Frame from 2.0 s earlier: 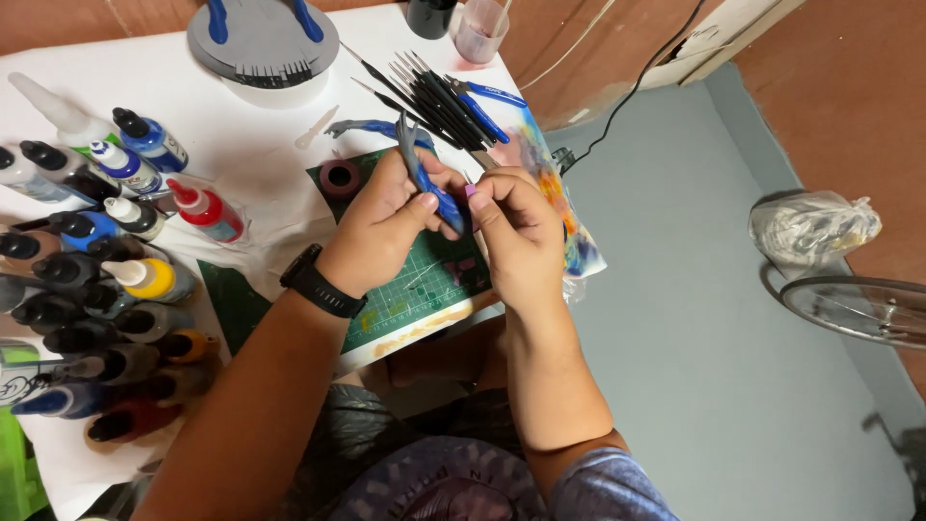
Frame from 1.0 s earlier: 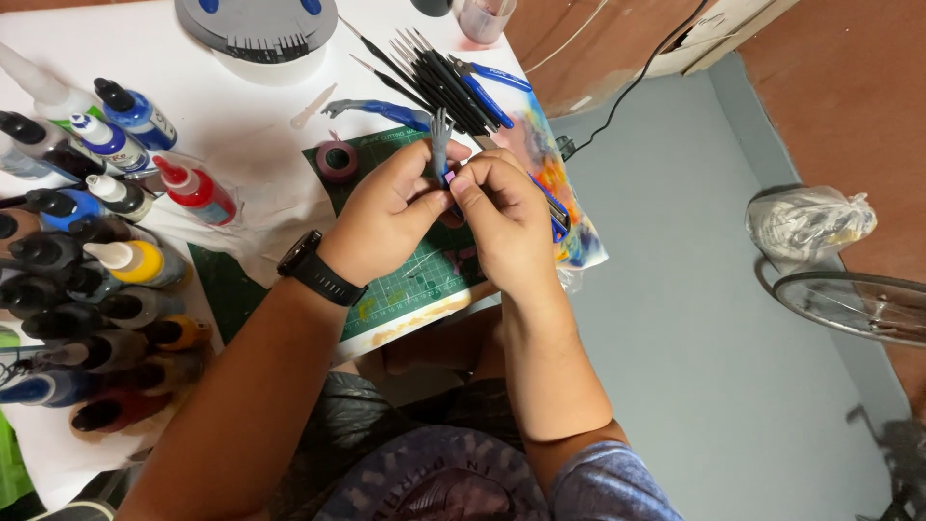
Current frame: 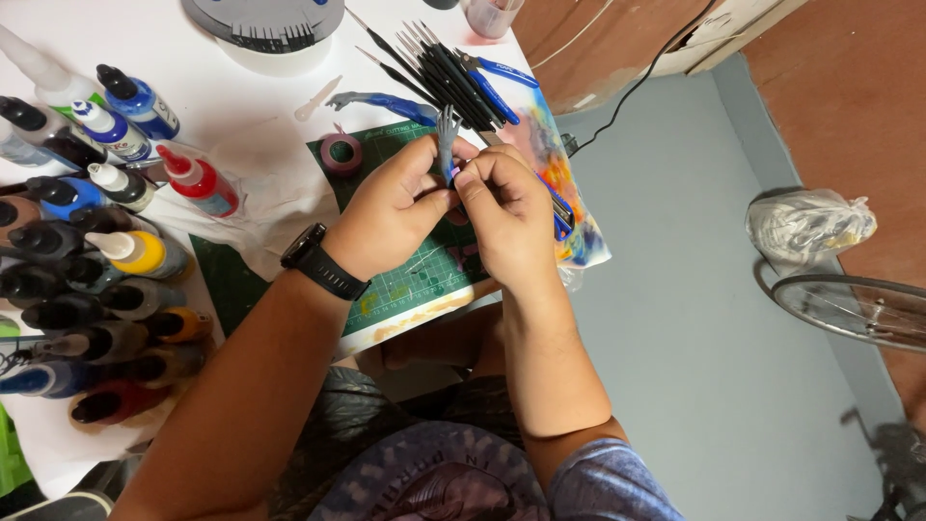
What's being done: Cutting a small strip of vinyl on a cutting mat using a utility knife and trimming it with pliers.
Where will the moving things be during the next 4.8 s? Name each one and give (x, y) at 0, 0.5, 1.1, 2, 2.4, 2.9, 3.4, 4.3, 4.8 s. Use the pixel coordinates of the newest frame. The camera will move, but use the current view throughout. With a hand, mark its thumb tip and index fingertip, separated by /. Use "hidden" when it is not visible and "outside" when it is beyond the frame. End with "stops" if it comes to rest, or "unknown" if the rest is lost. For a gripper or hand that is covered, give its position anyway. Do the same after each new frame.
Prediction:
blue and grey figurine arm: (446, 159) (448, 163) (455, 168) (443, 164) (449, 172) (457, 183) (452, 183) (457, 193) (450, 186)
left hand: (454, 191)/(482, 148) (453, 186)/(474, 157) (443, 191)/(465, 164) (454, 190)/(467, 146) (456, 193)/(468, 153) (447, 174)/(456, 159) (446, 173)/(459, 162) (460, 186)/(467, 189) (458, 187)/(458, 198)
right hand: (460, 176)/(461, 194) (456, 177)/(459, 198) (464, 179)/(472, 198) (502, 182)/(491, 169) (465, 218)/(495, 185) (482, 212)/(502, 192) (483, 209)/(501, 188) (474, 211)/(472, 213) (471, 215)/(467, 218)

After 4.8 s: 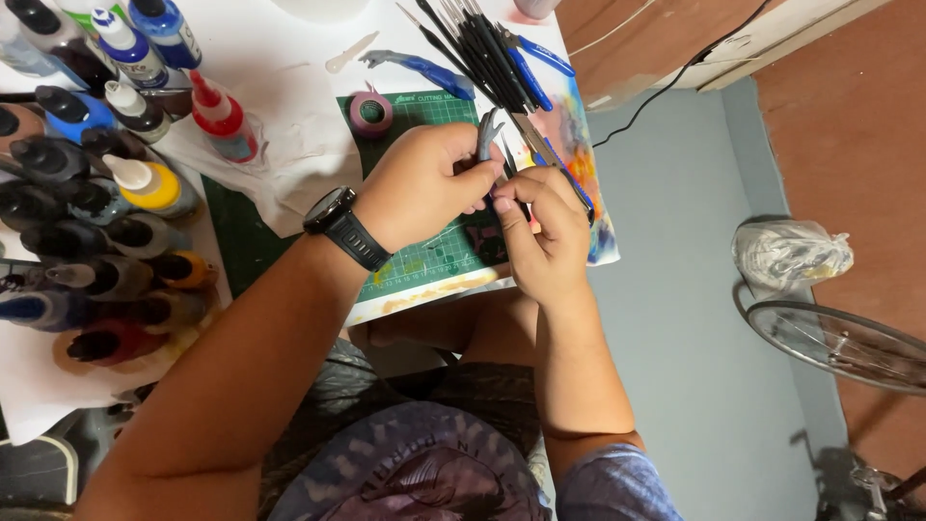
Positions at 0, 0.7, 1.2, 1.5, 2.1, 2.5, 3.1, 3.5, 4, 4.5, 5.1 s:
small pink vinyl tape strip: hidden hidden hidden hidden hidden hidden hidden hidden hidden (498, 203) (506, 183)
left hand: (493, 163)/(490, 175) (490, 162)/(490, 175) (489, 160)/(490, 170) (489, 161)/(488, 170) (495, 175)/(494, 167) (490, 175)/(485, 163) (486, 169)/(483, 158) (487, 170)/(482, 162) (484, 167)/(476, 162) (493, 174)/(478, 163) (491, 161)/(492, 152)
right hand: (502, 195)/(497, 197) (498, 194)/(493, 195) (501, 191)/(493, 182) (497, 196)/(488, 188) (502, 192)/(497, 189) (499, 195)/(497, 192) (501, 197)/(500, 194) (502, 195)/(497, 192) (496, 195)/(495, 194) (514, 206)/(504, 192) (512, 200)/(529, 195)

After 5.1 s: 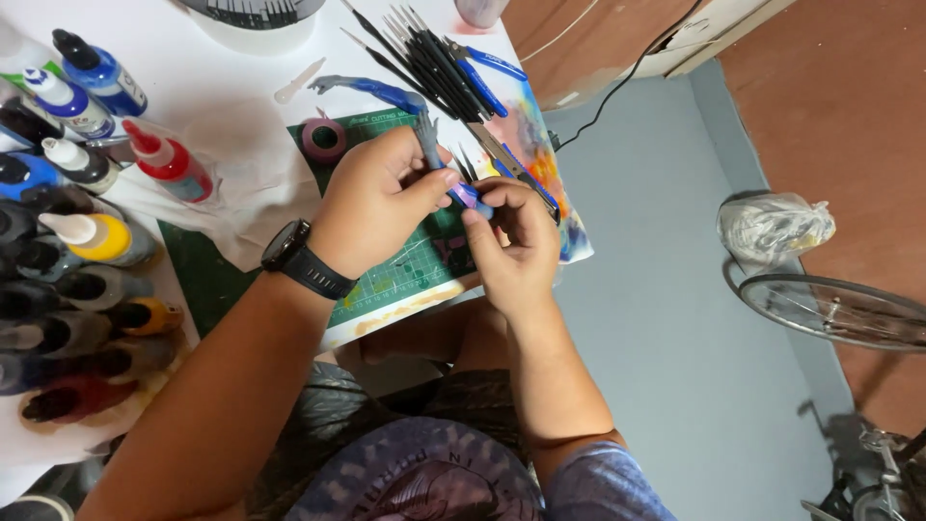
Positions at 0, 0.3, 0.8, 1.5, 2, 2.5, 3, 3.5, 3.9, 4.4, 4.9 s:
blue and grey figurine arm: (446, 177) (438, 164) (435, 159) (438, 177) (441, 179) (443, 184) (447, 187) (443, 174) (438, 171) (442, 173) (446, 174)
small pink vinyl tape strip: (462, 192) (455, 181) (451, 182) (442, 194) (445, 201) (446, 210) (446, 209) (452, 193) (461, 192) (463, 187) (461, 182)
left hand: (443, 172)/(445, 164) (442, 158)/(448, 150) (439, 162)/(446, 148) (437, 153)/(448, 183) (436, 152)/(445, 178) (437, 161)/(445, 185) (438, 163)/(447, 188) (434, 152)/(439, 175) (451, 171)/(454, 165) (458, 174)/(452, 164) (463, 184)/(455, 171)
right hand: (470, 208)/(486, 201) (459, 201)/(481, 196) (457, 203)/(483, 201) (452, 199)/(473, 168) (454, 186)/(469, 166) (440, 181)/(455, 168) (443, 178)/(450, 170) (470, 216)/(475, 188) (467, 209)/(482, 190) (470, 192)/(476, 181) (469, 188)/(475, 187)

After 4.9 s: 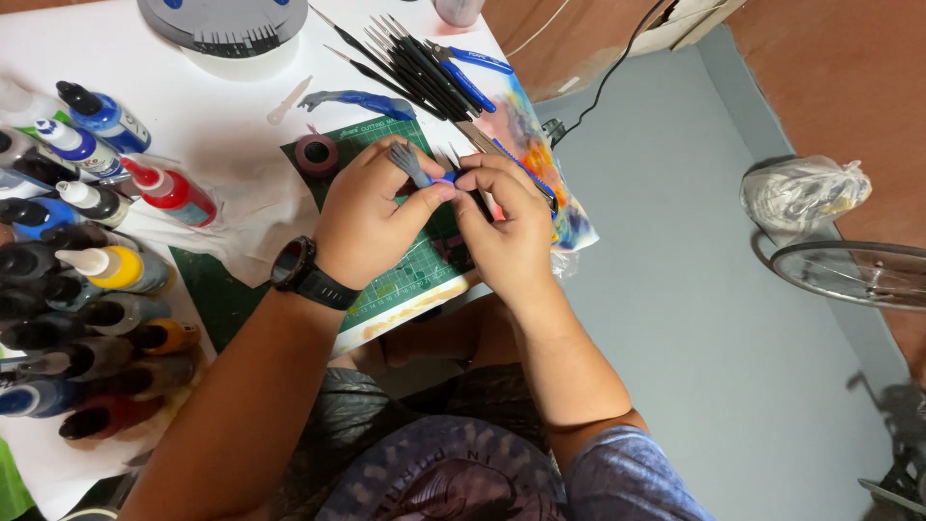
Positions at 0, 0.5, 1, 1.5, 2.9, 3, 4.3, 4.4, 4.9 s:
left hand: (449, 184)/(440, 172) (441, 179)/(435, 170) (433, 176)/(429, 170) (430, 169)/(431, 170) (438, 179)/(444, 178) (437, 179)/(443, 176) (428, 167)/(450, 174) stops
right hand: (456, 188)/(461, 186) (455, 193)/(463, 197) (453, 193)/(459, 199) (450, 192)/(457, 199) (459, 201)/(462, 214) (459, 203)/(466, 218) (461, 199)/(470, 208) stops

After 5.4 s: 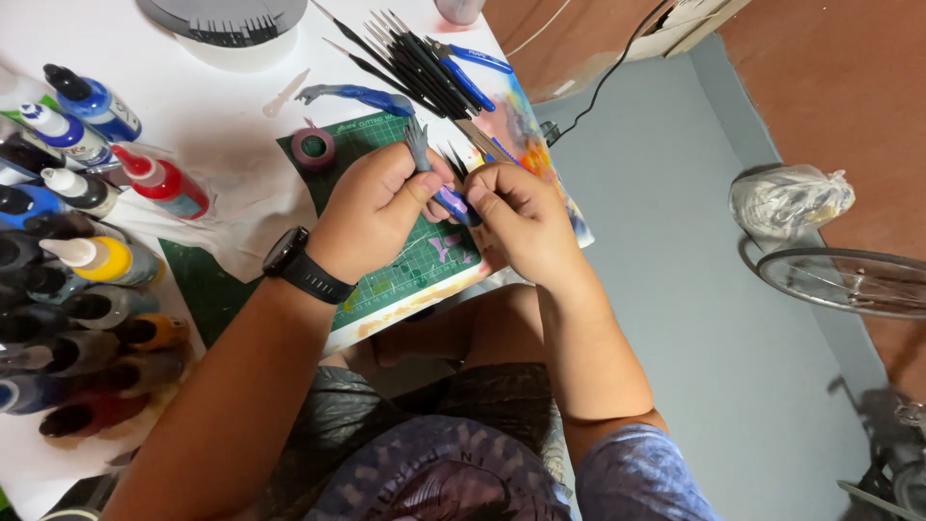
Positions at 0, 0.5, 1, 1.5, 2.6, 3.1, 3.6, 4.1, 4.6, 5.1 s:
blue and grey figurine arm: (434, 181) (433, 181) (427, 172) stops
small pink vinyl tape strip: (453, 200) (449, 202) (453, 194) (445, 182) (435, 174) hidden hidden hidden (436, 175) (434, 176)
left hand: (436, 170)/(449, 178) (436, 171)/(447, 179) (439, 178)/(445, 154) (438, 182)/(436, 167) (435, 171)/(421, 163) (428, 168)/(416, 158) (431, 168)/(416, 159) (433, 172)/(420, 164) stops
right hand: (469, 195)/(470, 214) (464, 191)/(464, 200) (461, 208)/(473, 186) (457, 193)/(467, 182) (453, 181)/(458, 180) (446, 175)/(451, 176) (452, 178)/(458, 175) (449, 170)/(458, 176) (457, 180)/(453, 164) (449, 186)/(444, 178)

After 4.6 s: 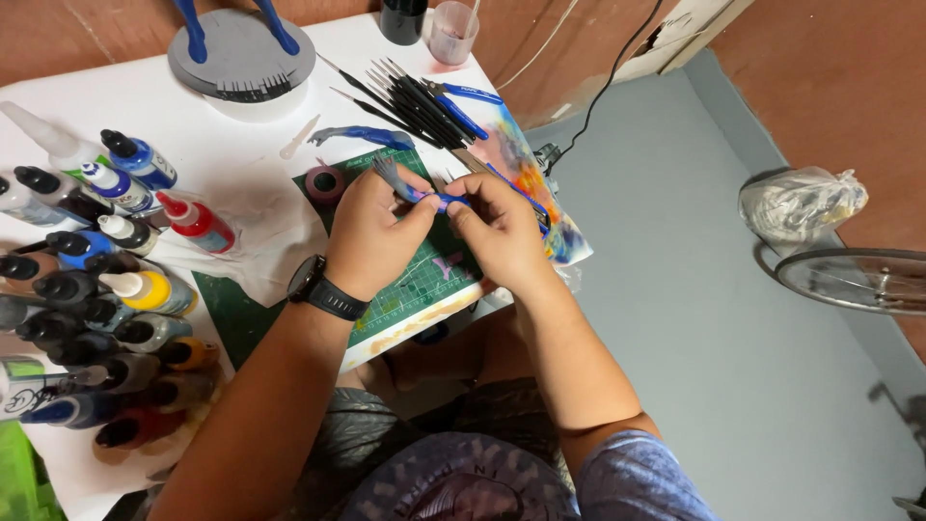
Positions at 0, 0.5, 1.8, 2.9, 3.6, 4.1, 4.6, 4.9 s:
blue and grey figurine arm: (420, 194) (420, 198) (409, 187) (408, 176) (415, 182) (427, 206) (450, 236) (452, 243)
blue utility knife: (509, 190) (509, 190) (509, 190) (556, 201) (605, 247) (568, 293) (519, 306) (508, 308)
small pink vinyl tape strip: (434, 201) (433, 202) (426, 202) (418, 201) (420, 210) (425, 228) (431, 256) (434, 262)
left hand: (431, 202)/(421, 191) (428, 205)/(422, 195) (403, 178)/(420, 173) (406, 174)/(429, 162) (411, 179)/(436, 164) (426, 195)/(452, 187) (446, 223)/(476, 214) (448, 233)/(476, 225)
right hand: (454, 204)/(449, 190) (447, 210)/(442, 203) (435, 220)/(442, 188) (557, 232)/(589, 193) (609, 386)/(639, 240) (576, 320)/(589, 274) (505, 322)/(521, 283) (496, 314)/(511, 286)

